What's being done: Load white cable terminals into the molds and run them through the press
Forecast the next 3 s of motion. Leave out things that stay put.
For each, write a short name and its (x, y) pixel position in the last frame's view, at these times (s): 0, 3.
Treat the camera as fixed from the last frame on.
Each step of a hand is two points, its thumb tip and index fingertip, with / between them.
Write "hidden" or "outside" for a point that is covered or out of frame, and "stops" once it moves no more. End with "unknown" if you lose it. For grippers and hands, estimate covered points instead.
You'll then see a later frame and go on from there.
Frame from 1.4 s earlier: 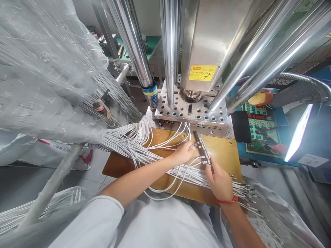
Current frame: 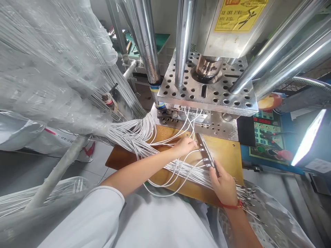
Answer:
bunch of white cables: (185, 127) (195, 123)
left hand: (195, 143)/(196, 147) (195, 126)/(195, 132)

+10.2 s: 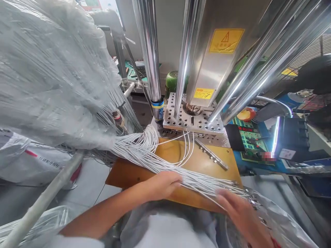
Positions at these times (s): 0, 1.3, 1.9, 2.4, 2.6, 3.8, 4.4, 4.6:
slotted metal mold bar: (211, 154) (211, 154) (211, 154) (211, 154) (211, 154) (204, 153) stops
bunch of white cables: hidden (191, 181) (181, 189) (181, 189) (182, 186) (186, 178) (187, 179) (187, 174)
left hand: (178, 187)/(181, 188) (181, 193)/(178, 192) (195, 176)/(195, 182) (199, 170)/(200, 178) (201, 166)/(202, 173) (199, 161)/(197, 166) (201, 159)/(200, 164) (196, 152)/(195, 154)
right hand: (215, 200)/(213, 196) (208, 169)/(207, 171) (199, 165)/(194, 159) (206, 168)/(201, 166) (208, 164)/(204, 155) (209, 167)/(206, 161) stops

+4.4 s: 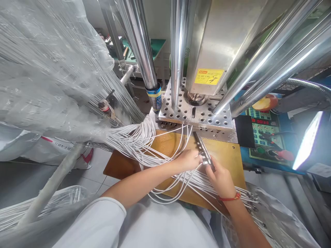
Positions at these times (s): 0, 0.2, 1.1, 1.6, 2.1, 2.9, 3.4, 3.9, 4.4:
slotted metal mold bar: (204, 152) (205, 151) (207, 154) (207, 155) (206, 156) (207, 164) stops
bunch of white cables: (184, 138) (184, 138) (184, 138) (184, 138) (184, 138) (184, 138) (184, 127) (192, 128) (189, 134)
left hand: (200, 155)/(199, 160) (196, 147)/(195, 149) (200, 151)/(199, 156) (195, 146)/(193, 150) (199, 149)/(196, 154) (185, 129)/(180, 123) (191, 119)/(194, 122) (190, 129)/(187, 135) (186, 136)/(183, 144)
right hand: (208, 165)/(207, 156) (210, 165)/(207, 156) (210, 169)/(210, 157) (213, 170)/(211, 160) (210, 171)/(209, 160) (208, 144)/(214, 135) unknown

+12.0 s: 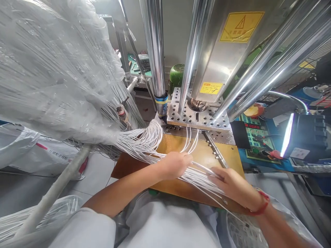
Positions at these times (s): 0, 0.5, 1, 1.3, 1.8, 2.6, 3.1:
slotted metal mold bar: (216, 151) (216, 151) (216, 151) (215, 150) (214, 151) (210, 154) (210, 154)
bunch of white cables: (199, 167) (196, 179) (187, 183) (187, 185) (188, 176) (190, 178) (190, 173)
left hand: (189, 163)/(186, 166) (201, 184)/(197, 188) (201, 173)/(202, 179) (206, 168)/(207, 175) (205, 162)/(205, 166) (208, 166)/(207, 170) (202, 154)/(202, 158)
right hand: (211, 175)/(212, 179) (204, 167)/(202, 168) (211, 166)/(208, 164) (214, 160)/(214, 153) (218, 164)/(219, 163) (215, 167)/(213, 162) (215, 167)/(213, 161)

